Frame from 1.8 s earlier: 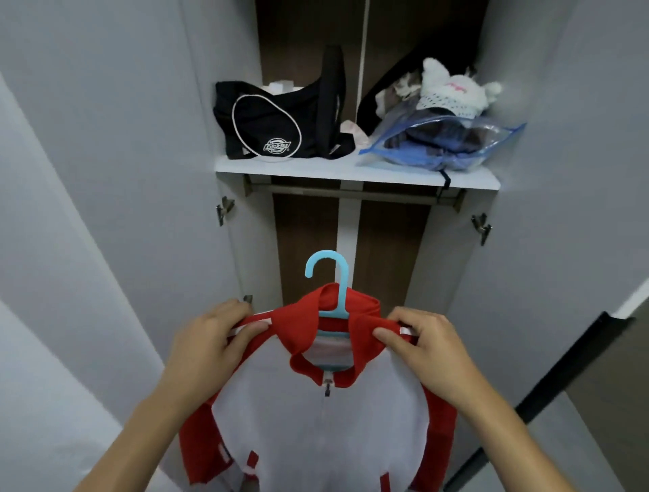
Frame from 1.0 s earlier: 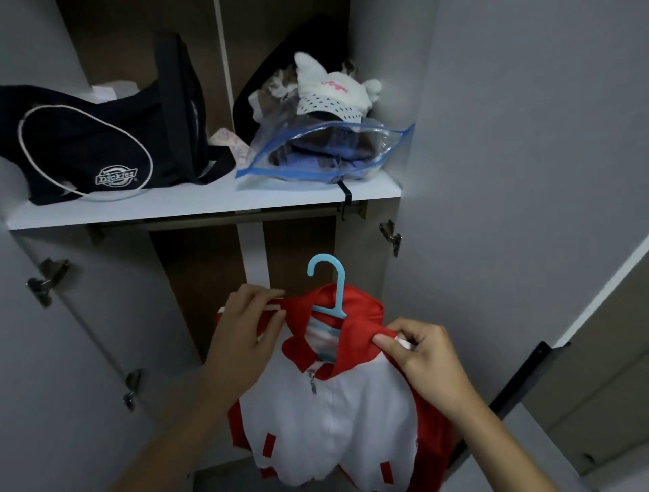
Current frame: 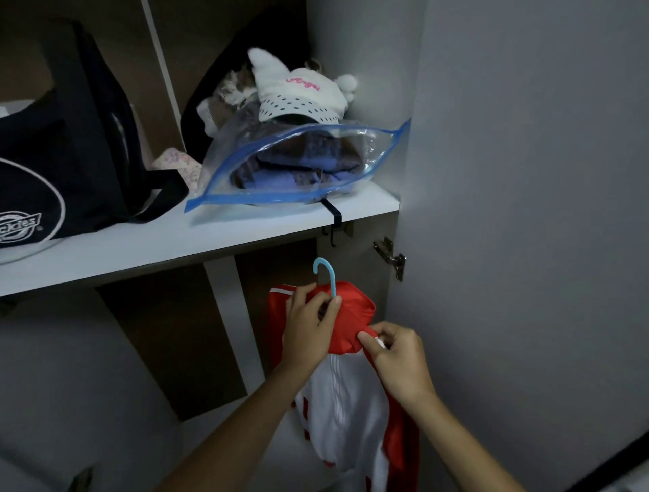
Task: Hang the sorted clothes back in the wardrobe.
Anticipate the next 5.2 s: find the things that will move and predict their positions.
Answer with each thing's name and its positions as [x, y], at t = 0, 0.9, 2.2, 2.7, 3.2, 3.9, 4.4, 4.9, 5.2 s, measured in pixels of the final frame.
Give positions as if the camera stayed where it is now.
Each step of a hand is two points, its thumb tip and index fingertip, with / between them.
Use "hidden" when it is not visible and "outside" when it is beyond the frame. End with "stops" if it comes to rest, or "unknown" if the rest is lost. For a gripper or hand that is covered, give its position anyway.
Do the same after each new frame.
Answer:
red and white jacket on blue hanger: [345, 396] [334, 326] [345, 330] [340, 343] stops
left hand: [337, 298]/[337, 304] [329, 252]/[318, 242] [337, 251]/[329, 241] [308, 286]/[297, 271] [258, 356]/[236, 319] unknown
right hand: [359, 332]/[359, 341] [338, 272]/[336, 276] [350, 296]/[353, 264] [340, 311]/[345, 280] [324, 348]/[327, 304] outside unknown

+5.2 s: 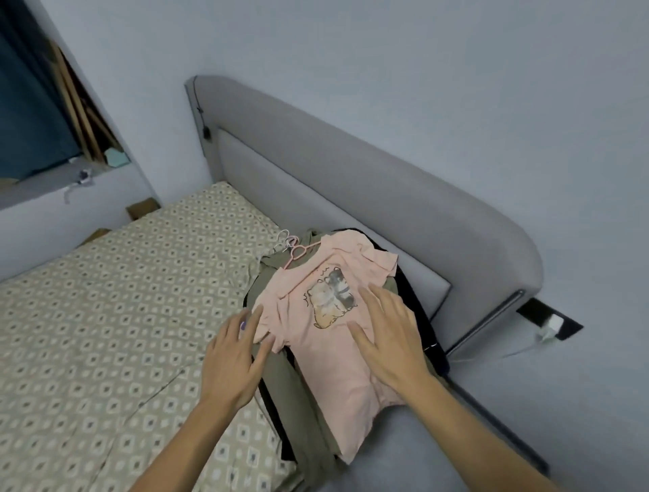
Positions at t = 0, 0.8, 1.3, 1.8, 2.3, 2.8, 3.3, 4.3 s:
pink cat T-shirt on pink hanger: [335, 325] [335, 325] [338, 330] [337, 315] [278, 327] [138, 484] outside hidden
left hand: [269, 334]/[261, 307] [290, 262]/[279, 256] [293, 260]/[280, 269] [274, 256]/[276, 268] [170, 277]/[174, 283] outside unknown
right hand: [353, 319]/[362, 291] [333, 242]/[333, 232] [330, 245]/[328, 238] [321, 229]/[325, 230] [252, 224]/[264, 226] [52, 372]/[84, 356] unknown

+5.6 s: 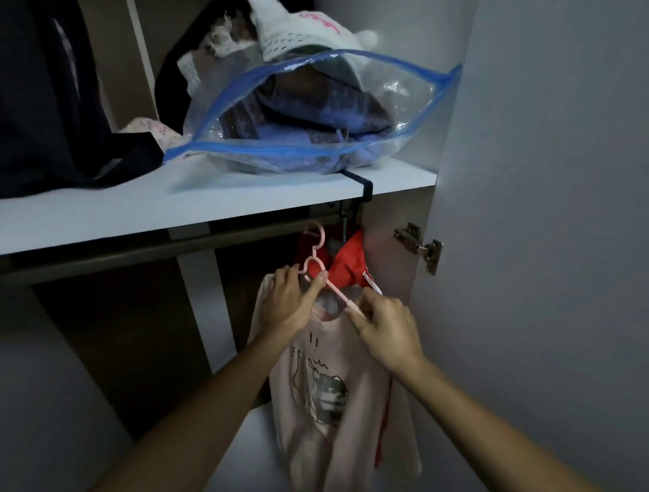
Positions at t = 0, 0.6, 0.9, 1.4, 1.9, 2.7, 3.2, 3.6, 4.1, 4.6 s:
pink cat T-shirt on pink hanger: [330, 401] [336, 360] [342, 356] [332, 334] stops
left hand: [325, 273]/[300, 265] [327, 247]/[308, 247] [332, 251]/[319, 251] [318, 271]/[297, 263] outside unknown
right hand: [348, 309]/[364, 317] [347, 277]/[354, 284] [352, 284]/[357, 286] [352, 302]/[360, 286] outside/[339, 471] unknown

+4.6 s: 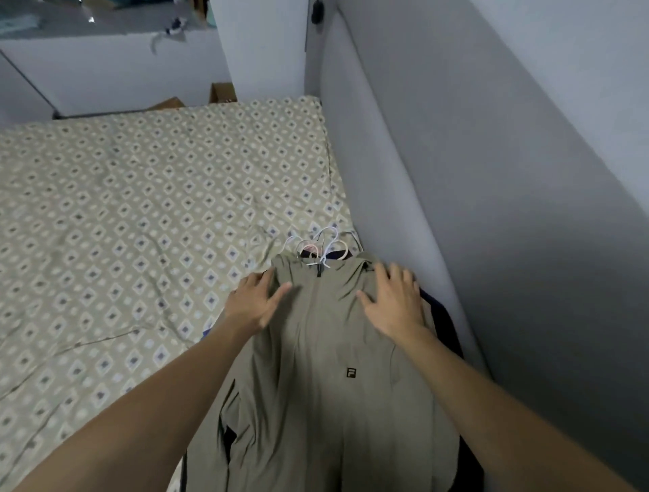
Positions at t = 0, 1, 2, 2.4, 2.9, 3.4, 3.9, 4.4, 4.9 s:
olive zip jacket on white hanger: [324, 396] [310, 392] hidden hidden hidden hidden hidden hidden hidden
left hand: [289, 282]/[273, 269] [240, 257]/[226, 274] unknown
right hand: [358, 292]/[376, 273] [357, 270]/[381, 257] unknown

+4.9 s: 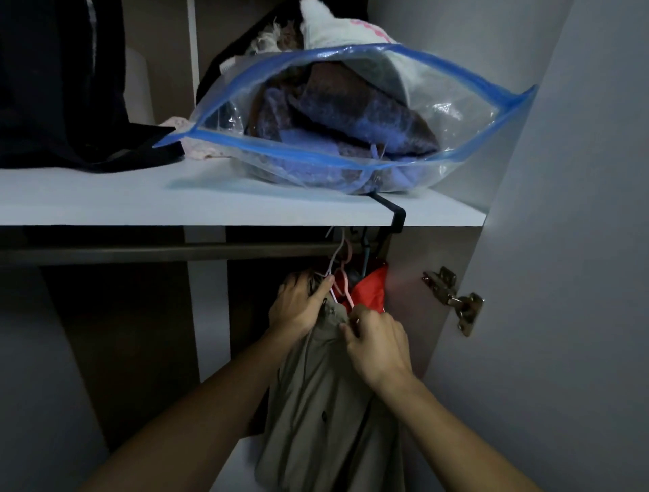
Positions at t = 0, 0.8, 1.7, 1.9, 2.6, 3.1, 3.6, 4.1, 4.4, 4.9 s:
olive zip jacket on white hanger: [324, 411] [332, 421] [319, 398] stops
left hand: [330, 277]/[312, 268] [343, 283]/[328, 278] [175, 466]/[151, 406] outside unknown
right hand: [344, 320]/[352, 323] [364, 362]/[362, 330] [293, 440]/[313, 384] outside unknown

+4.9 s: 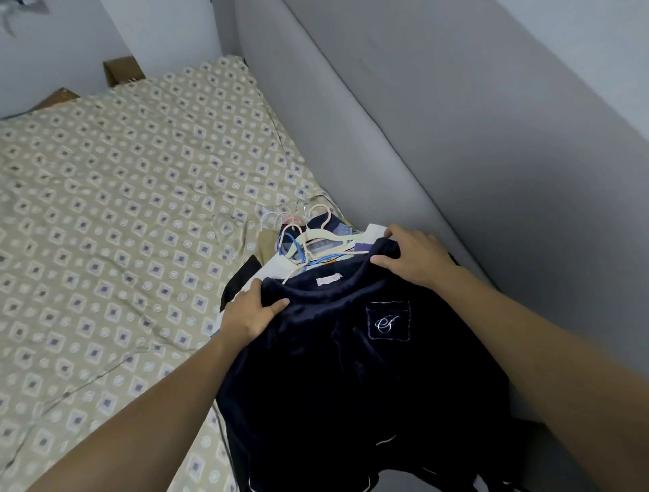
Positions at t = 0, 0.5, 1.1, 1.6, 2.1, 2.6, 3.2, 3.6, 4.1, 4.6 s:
navy velvet top on cream hanger: [350, 375] [380, 435] hidden hidden hidden hidden hidden hidden hidden hidden
left hand: [288, 298]/[265, 294] [331, 309]/[302, 322] unknown
right hand: [372, 257]/[387, 239] [520, 307]/[548, 320] unknown

